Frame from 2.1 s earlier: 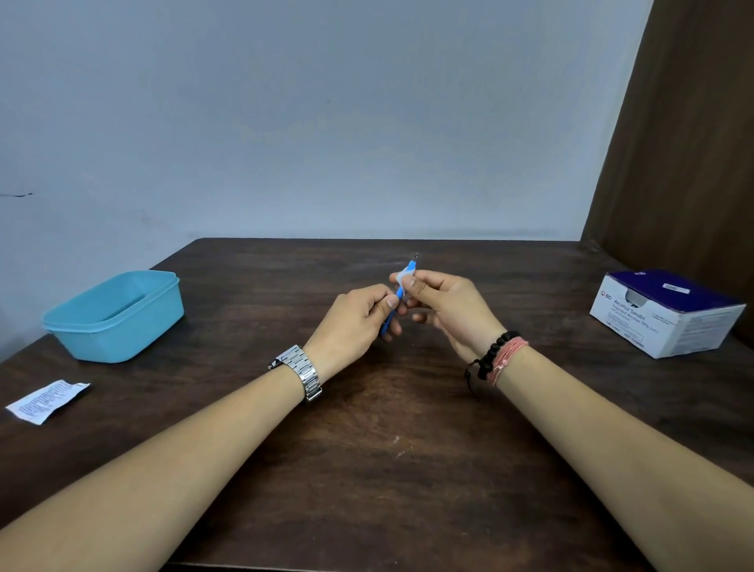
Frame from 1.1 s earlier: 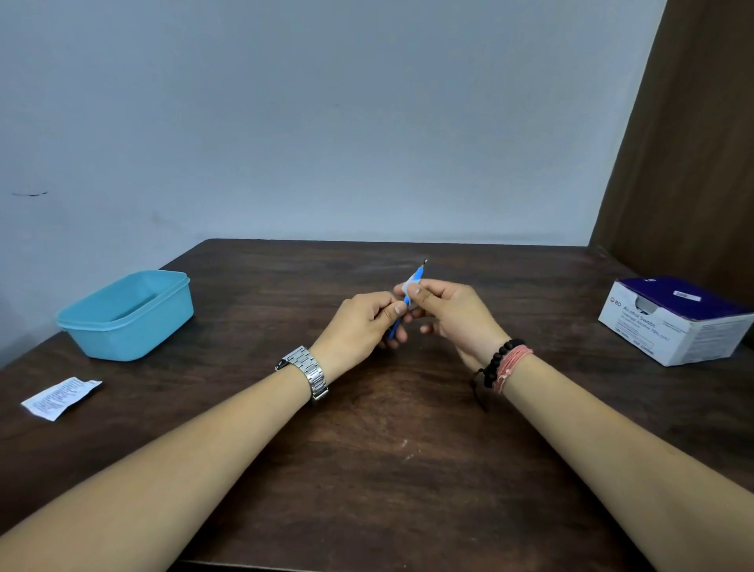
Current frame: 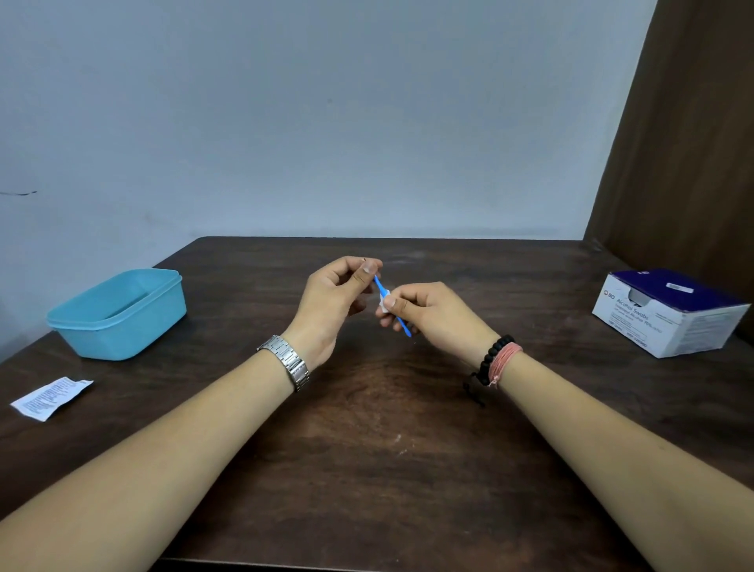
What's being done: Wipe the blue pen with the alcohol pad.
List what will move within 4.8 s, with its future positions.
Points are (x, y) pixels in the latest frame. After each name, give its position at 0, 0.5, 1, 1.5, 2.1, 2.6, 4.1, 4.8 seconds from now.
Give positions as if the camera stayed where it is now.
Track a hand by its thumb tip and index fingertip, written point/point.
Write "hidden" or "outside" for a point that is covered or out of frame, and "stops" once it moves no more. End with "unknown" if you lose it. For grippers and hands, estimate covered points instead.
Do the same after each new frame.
blue pen: (388, 300) (393, 308) (395, 303) (381, 288) (380, 285) (368, 269) (373, 274) (411, 259)
small white alcohol pad: (385, 301) (385, 304) (387, 293) (383, 297) (388, 295) (390, 294) (385, 301) (404, 273)
left hand: (374, 262)/(380, 268) (386, 267)/(390, 272) (381, 267)/(393, 272) (361, 255)/(372, 256) (355, 256)/(365, 258) (351, 254)/(363, 252) (369, 260)/(375, 264) (402, 302)/(404, 298)
right hand: (385, 296)/(377, 314) (383, 296)/(381, 317) (386, 290)/(382, 312) (384, 293)/(382, 316) (388, 291)/(385, 315) (392, 290)/(385, 312) (385, 293)/(379, 316) (403, 271)/(390, 271)

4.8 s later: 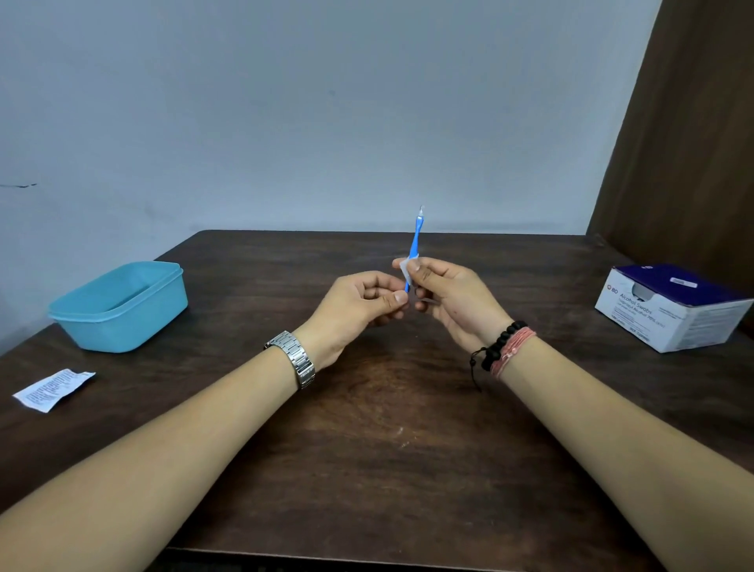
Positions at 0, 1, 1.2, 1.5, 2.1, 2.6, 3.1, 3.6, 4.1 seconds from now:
blue pen: (413, 252) (412, 260) (406, 258) (418, 270) (425, 274) (417, 270) (416, 273) (417, 276) (334, 252)
small white alcohol pad: (406, 267) (407, 265) (400, 274) (418, 257) (440, 242) (431, 248) (429, 246) (451, 233) (429, 253)
left hand: (404, 296)/(407, 291) (408, 301)/(410, 310) (404, 298)/(406, 306) (408, 307)/(410, 313) (401, 310)/(403, 314) (398, 306)/(397, 311) (400, 312)/(399, 316) (395, 312)/(394, 315) (315, 290)/(311, 296)
right hand: (406, 264)/(392, 264) (406, 264)/(400, 259) (400, 272)/(392, 268) (417, 255)/(411, 254) (439, 239)/(432, 243) (430, 249)/(419, 245) (425, 251)/(418, 246) (441, 235)/(435, 232) (425, 252)/(425, 246)

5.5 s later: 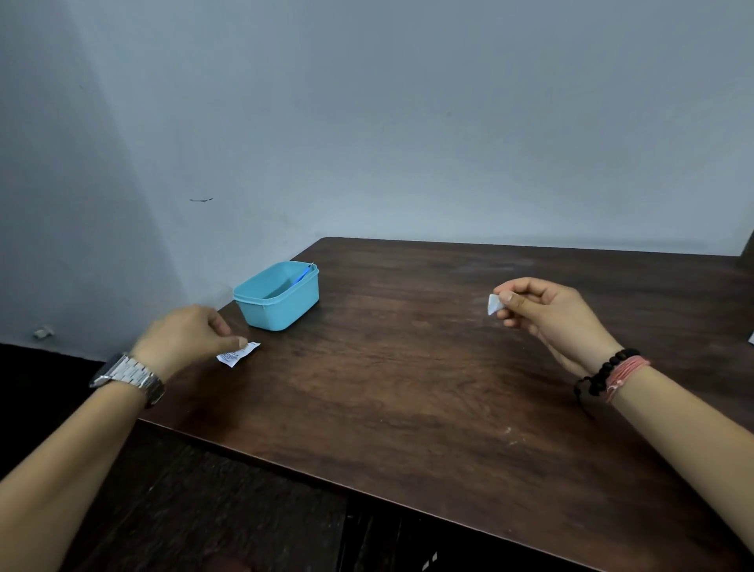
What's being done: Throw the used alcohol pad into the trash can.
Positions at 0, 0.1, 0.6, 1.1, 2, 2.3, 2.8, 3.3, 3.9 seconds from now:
small white alcohol pad: (494, 304) (489, 306) (495, 307) (504, 298) (511, 298) (510, 301) (502, 297) hidden hidden
white printed pad wrapper: (238, 353) (243, 352) (281, 363) (466, 299) (515, 301) (512, 301) (508, 295) (514, 289) (516, 283)
left hand: (246, 342)/(225, 341) (251, 356)/(232, 350) (277, 359)/(273, 354) (458, 292)/(459, 289) (510, 296)/(510, 288) (505, 299)/(506, 289) (493, 301)/(495, 293) (498, 294)/(509, 290) (500, 290)/(492, 290)
right hand: (501, 296)/(495, 295) (498, 298)/(491, 298) (495, 316)/(490, 298) (507, 299)/(500, 291) (512, 298)/(530, 282) (513, 298)/(518, 290) (508, 315)/(501, 290) (515, 292)/(512, 289) (514, 289)/(515, 287)

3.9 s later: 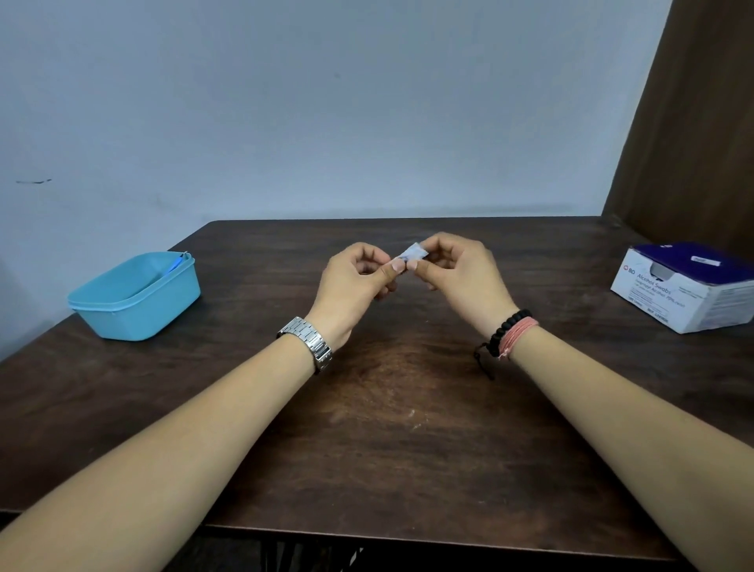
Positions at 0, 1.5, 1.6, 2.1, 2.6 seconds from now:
white printed pad wrapper: (411, 255) (392, 263) (393, 265) (413, 255) (648, 332)
left hand: (398, 264)/(391, 265) (385, 270)/(381, 263) (387, 274)/(391, 264) (413, 264)/(409, 261) (644, 339)/(635, 337)
right hand: (411, 262)/(413, 260) (397, 282)/(388, 253) (395, 281)/(391, 256) (410, 259)/(419, 255) (642, 338)/(648, 333)

